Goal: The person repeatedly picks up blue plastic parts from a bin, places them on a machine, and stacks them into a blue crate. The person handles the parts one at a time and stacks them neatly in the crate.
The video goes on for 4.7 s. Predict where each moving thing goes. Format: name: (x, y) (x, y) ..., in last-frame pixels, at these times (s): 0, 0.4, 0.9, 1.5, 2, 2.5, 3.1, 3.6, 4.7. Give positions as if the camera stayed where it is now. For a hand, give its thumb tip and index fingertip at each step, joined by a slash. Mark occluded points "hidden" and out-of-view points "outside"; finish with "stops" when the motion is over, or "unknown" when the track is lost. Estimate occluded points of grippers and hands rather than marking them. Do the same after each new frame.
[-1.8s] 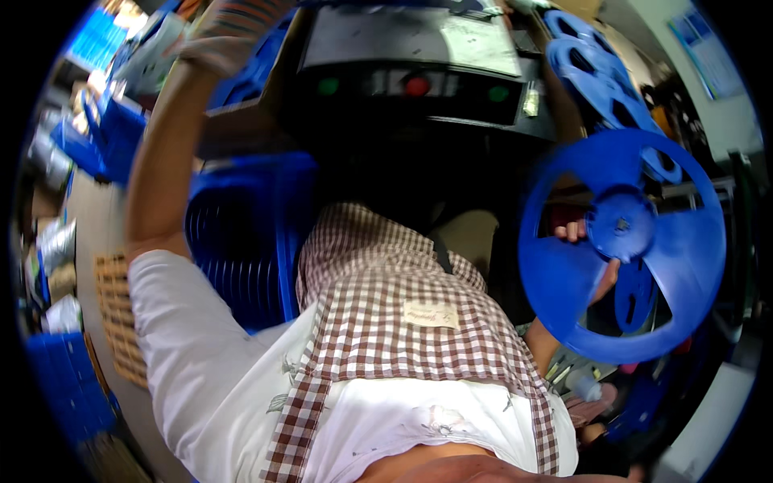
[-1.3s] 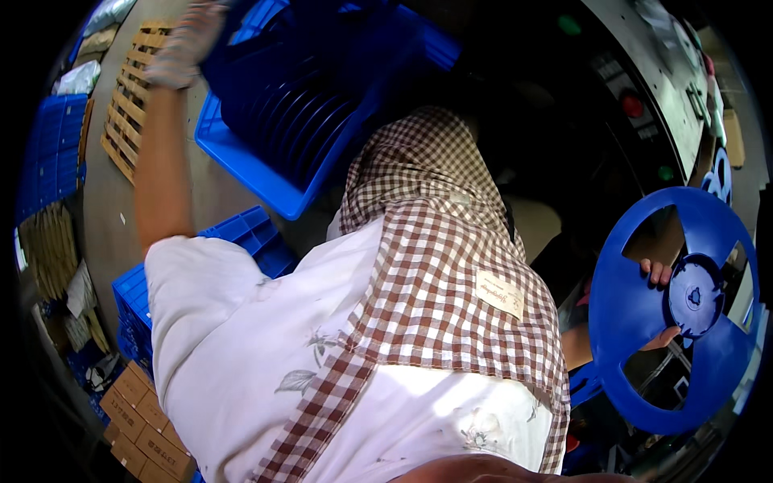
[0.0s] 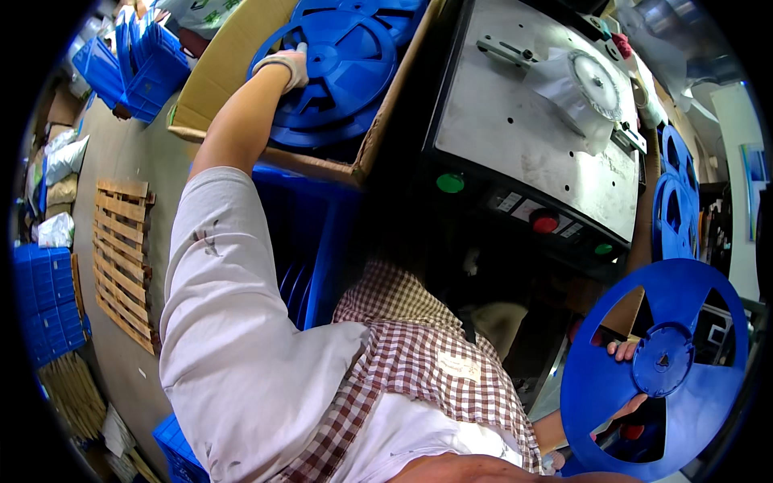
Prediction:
blue plastic reel half: (661, 360) (647, 310) (459, 281) (545, 254) (506, 252) (545, 245) (576, 236) (567, 133) (563, 71)
blue plastic reel half: (321, 60) (290, 20) (508, 232) (445, 179) (434, 210) (452, 200) (508, 241) (536, 199) (553, 112)
left hand: (299, 74)/(300, 45) (253, 11)/outside (475, 205)/(528, 236) (470, 244)/(473, 192) (479, 256)/(479, 186) (483, 245)/(481, 188) (518, 270)/(508, 183) (456, 124)/(476, 82) (425, 137)/(412, 90)
right hand: (646, 399)/(643, 351) (643, 367)/(638, 299) (529, 232)/(477, 212) (524, 263)/(549, 204) (511, 258)/(539, 198) (517, 255)/(528, 192) (519, 257)/(542, 197) (585, 184)/(593, 120) (581, 200)/(618, 180)

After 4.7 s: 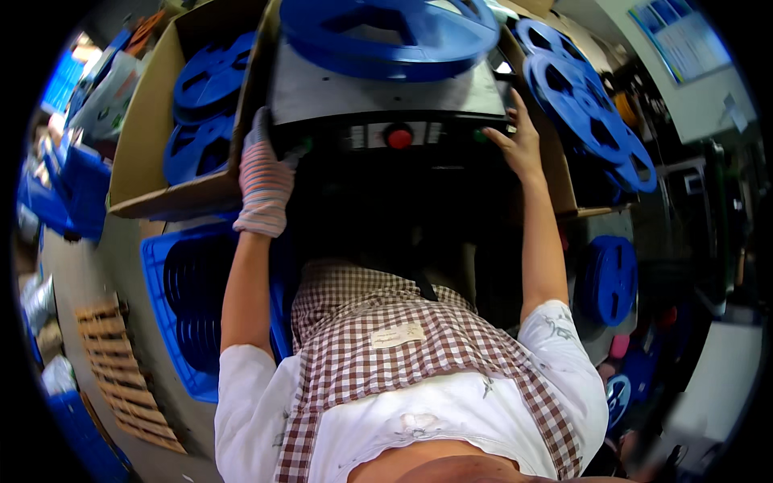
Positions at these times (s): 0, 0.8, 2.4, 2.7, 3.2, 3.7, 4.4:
blue plastic reel half: (389, 17) (389, 17) hidden (183, 270) (226, 301) (243, 299) (249, 301)
blue plastic reel half: (389, 58) (389, 58) hidden (200, 303) (247, 316) (264, 313) (268, 315)
blue plastic reel half: (577, 106) (559, 91) (580, 221) (549, 190) (302, 206) (267, 228) (270, 236)
left hand: (295, 145)/(265, 110) (448, 389)/(491, 350) (206, 47)/(229, 26) (163, 342)/(156, 331) (241, 363)/(243, 351) (249, 355)/(254, 346) (241, 344)/(241, 331)
right hand: (481, 129)/(509, 91) (573, 110)/(593, 106) (595, 281)/(554, 235) (571, 244)/(525, 194) (374, 189)/(308, 205) (325, 162)/(274, 228) (315, 162)/(270, 210)

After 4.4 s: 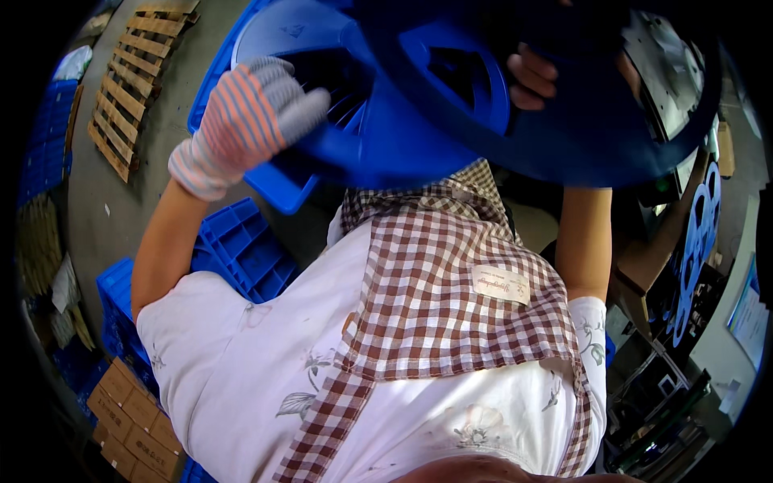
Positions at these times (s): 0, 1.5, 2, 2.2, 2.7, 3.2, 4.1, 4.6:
blue plastic reel half: (568, 48) (700, 402) (702, 396) (719, 323) (638, 263) (733, 328) (674, 162) (676, 176)
blue plastic reel half: hidden hidden hidden hidden (691, 243) (677, 253) (579, 13) (592, 42)
right hand: (638, 67)/(552, 27) (656, 439)/(685, 388) (663, 433)/(689, 382) (686, 370)/(708, 297) (714, 254)/(711, 183) (721, 218)/(730, 155) (669, 147)/(694, 102) (654, 146)/(677, 98)

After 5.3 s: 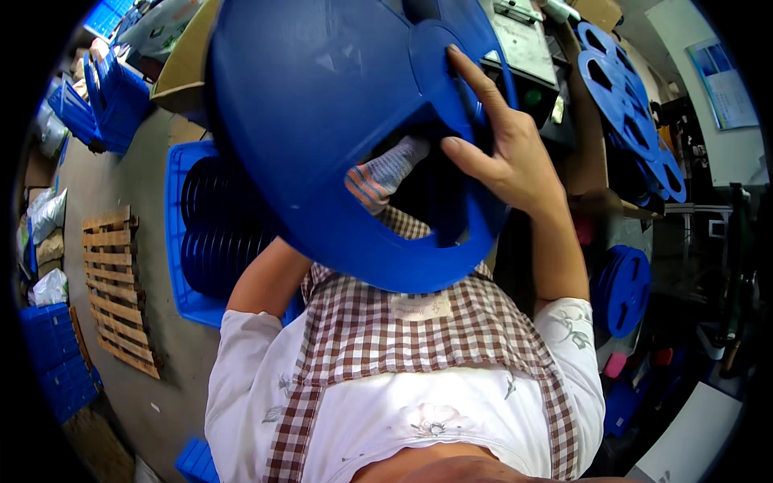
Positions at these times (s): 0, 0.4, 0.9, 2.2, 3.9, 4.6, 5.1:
blue plastic reel half: (405, 91) outside outside outside (205, 210) (225, 211) hidden
blue plastic reel half: (453, 205) (467, 32) (471, 29) (467, 15) (214, 225) (228, 224) hidden
blue plastic reel half: hidden hidden hidden (615, 108) (566, 184) (564, 167) (652, 208)
left hand: (366, 133)/(378, 105) outside (380, 23)/(412, 15) (418, 129)/(435, 106) (150, 181)/(147, 173) (214, 210)/(210, 201) (263, 17)/(262, 5)
right hand: (446, 147)/(457, 51) outside outside (608, 114)/(629, 125) (596, 226)/(551, 190) (600, 211)/(548, 179) (662, 266)/(628, 200)

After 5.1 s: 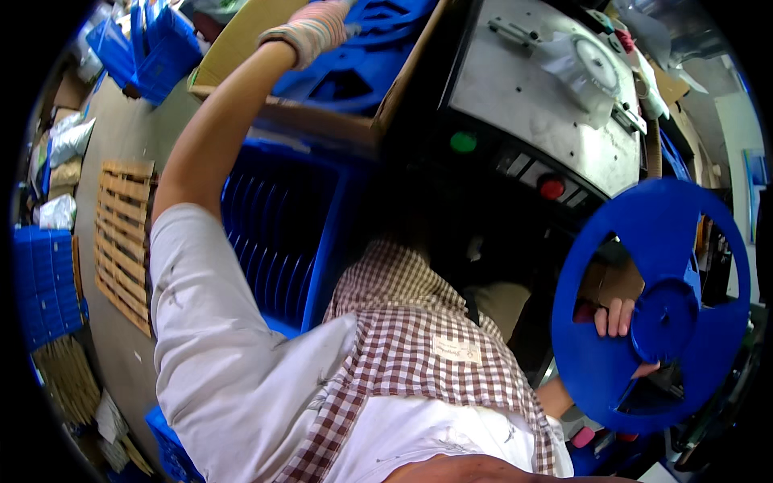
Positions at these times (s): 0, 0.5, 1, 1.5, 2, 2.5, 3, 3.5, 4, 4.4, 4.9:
blue plastic reel half: (663, 320) (685, 328) (551, 223) (554, 298) (509, 222) (513, 221) (520, 219) (524, 182) (596, 49) (591, 50) (596, 45)
blue plastic reel half: (374, 18) (363, 28) (462, 101) (527, 191) (407, 150) (421, 162) (422, 168) (512, 285) (570, 82) (565, 85) (557, 64)
left hand: (351, 22)/(352, 8) (370, 64)/(365, 57) (350, 193)/(363, 173) (479, 255)/(474, 173) (467, 219)/(452, 144) (462, 216)/(456, 158) (456, 223)/(463, 184) (442, 209)/(462, 185) (513, 47)/(520, 33) (496, 46)/(505, 22) (443, 100)/(427, 47)
right hand: (656, 368)/(646, 309) (673, 386)/(662, 324) (574, 223)/(529, 188) (582, 239)/(534, 183) (511, 219)/(528, 160) (506, 216)/(517, 163) (497, 221)/(513, 165) (550, 256)/(566, 174) (613, 57)/(618, 31) (616, 80)/(624, 45) (609, 191)/(652, 174)

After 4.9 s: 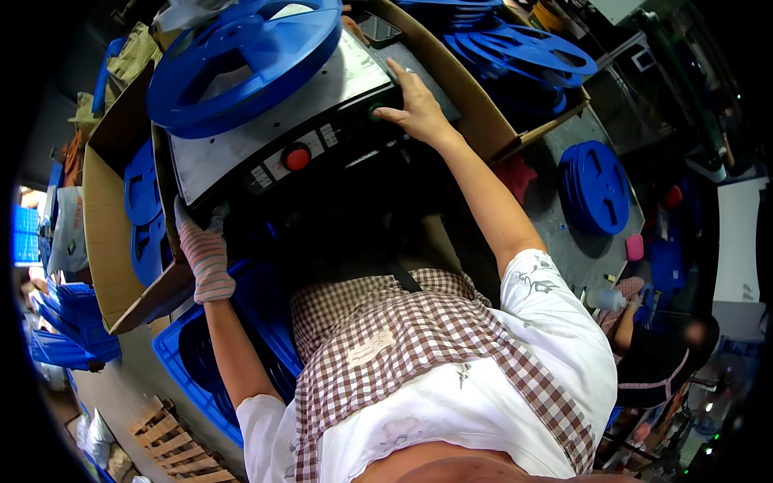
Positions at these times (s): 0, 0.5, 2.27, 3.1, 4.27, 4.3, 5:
blue plastic reel half: (245, 54) (245, 54) (192, 379) hidden hidden hidden hidden
blue plastic reel half: (254, 91) (254, 91) (208, 387) hidden hidden hidden hidden
blue plastic reel half: (531, 51) (545, 60) (475, 131) (457, 115) (306, 229) (256, 164) (311, 231)
blue plastic reel half: hidden hidden hidden hidden (199, 220) (213, 217) (228, 246)
left hand: (216, 205)/(177, 192) (223, 256)/(210, 232) (159, 390)/(157, 380) (158, 319)/(142, 308) (224, 323)/(215, 308) (243, 322)/(239, 308) (265, 252)/(230, 227)
right hand: (373, 114)/(391, 60) (493, 63)/(503, 51) (500, 163)/(446, 139) (494, 160)/(437, 128) (311, 177)/(268, 213) (299, 179)/(259, 214) (295, 206)/(280, 159)

